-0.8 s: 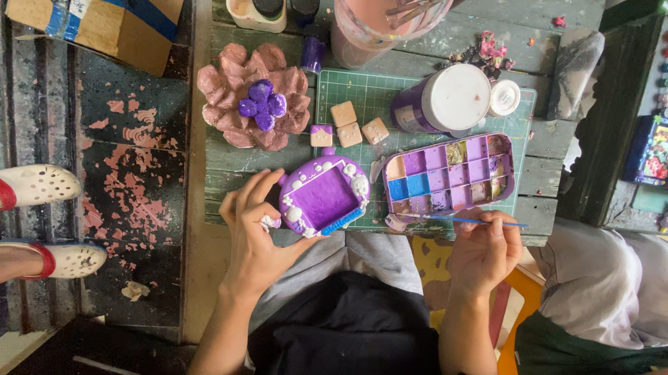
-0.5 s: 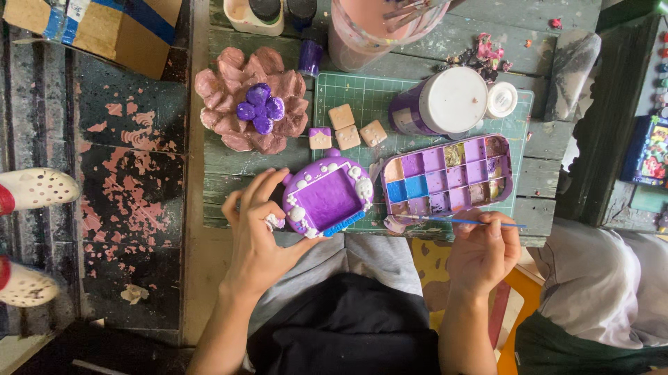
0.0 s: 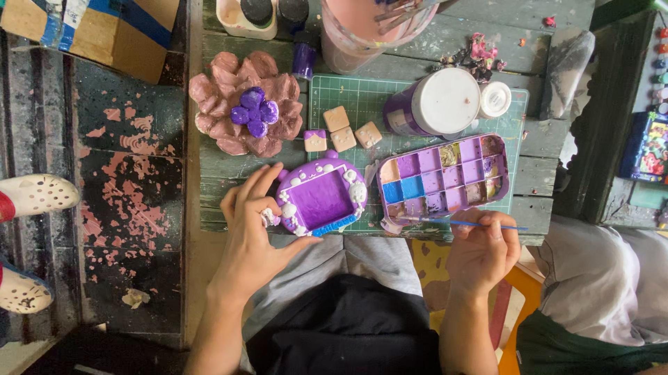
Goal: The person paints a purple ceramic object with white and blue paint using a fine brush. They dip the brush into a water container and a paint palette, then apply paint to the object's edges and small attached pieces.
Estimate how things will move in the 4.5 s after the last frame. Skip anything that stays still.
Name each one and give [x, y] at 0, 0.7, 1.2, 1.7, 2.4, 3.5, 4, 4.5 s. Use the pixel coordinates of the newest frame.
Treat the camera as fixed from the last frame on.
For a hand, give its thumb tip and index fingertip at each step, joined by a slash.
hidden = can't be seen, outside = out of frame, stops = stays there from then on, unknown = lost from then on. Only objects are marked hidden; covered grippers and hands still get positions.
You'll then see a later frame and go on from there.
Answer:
fine blue paintbrush: [463, 223] [468, 233] [464, 235] [473, 244] [502, 237] [437, 220] [437, 225] [456, 210]
small crumpled white tissue: [269, 217] [269, 220] [275, 214] [282, 208] hidden hidden hidden hidden
left hand: [320, 240]/[278, 207] [321, 248]/[278, 208] [243, 226]/[255, 223] [272, 208]/[296, 193] [248, 3]/outside outside outside [208, 39]/[203, 22]
right hand: [498, 226]/[483, 225] [495, 233]/[479, 234] [496, 234]/[476, 235] [509, 246]/[486, 244] [548, 244]/[513, 235] [469, 240]/[434, 228] [465, 236]/[435, 225] [455, 221]/[453, 213]

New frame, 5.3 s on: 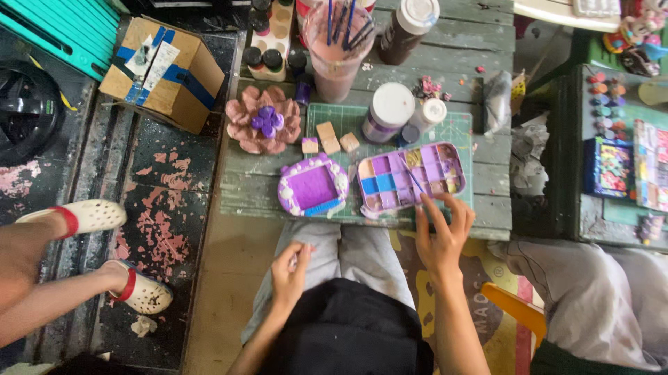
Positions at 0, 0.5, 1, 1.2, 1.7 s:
small crumpled white tissue: [293, 261] [300, 265] [297, 263] [282, 270] [290, 288]
left hand: [313, 240]/[316, 246] [314, 257]/[313, 244] [315, 253]/[309, 243] [311, 252]/[302, 242] [302, 291]/[304, 281]
right hand: [422, 208]/[423, 196] [422, 260]/[424, 252] [404, 312]/[405, 303] [416, 310]/[414, 301] [441, 294]/[438, 282]

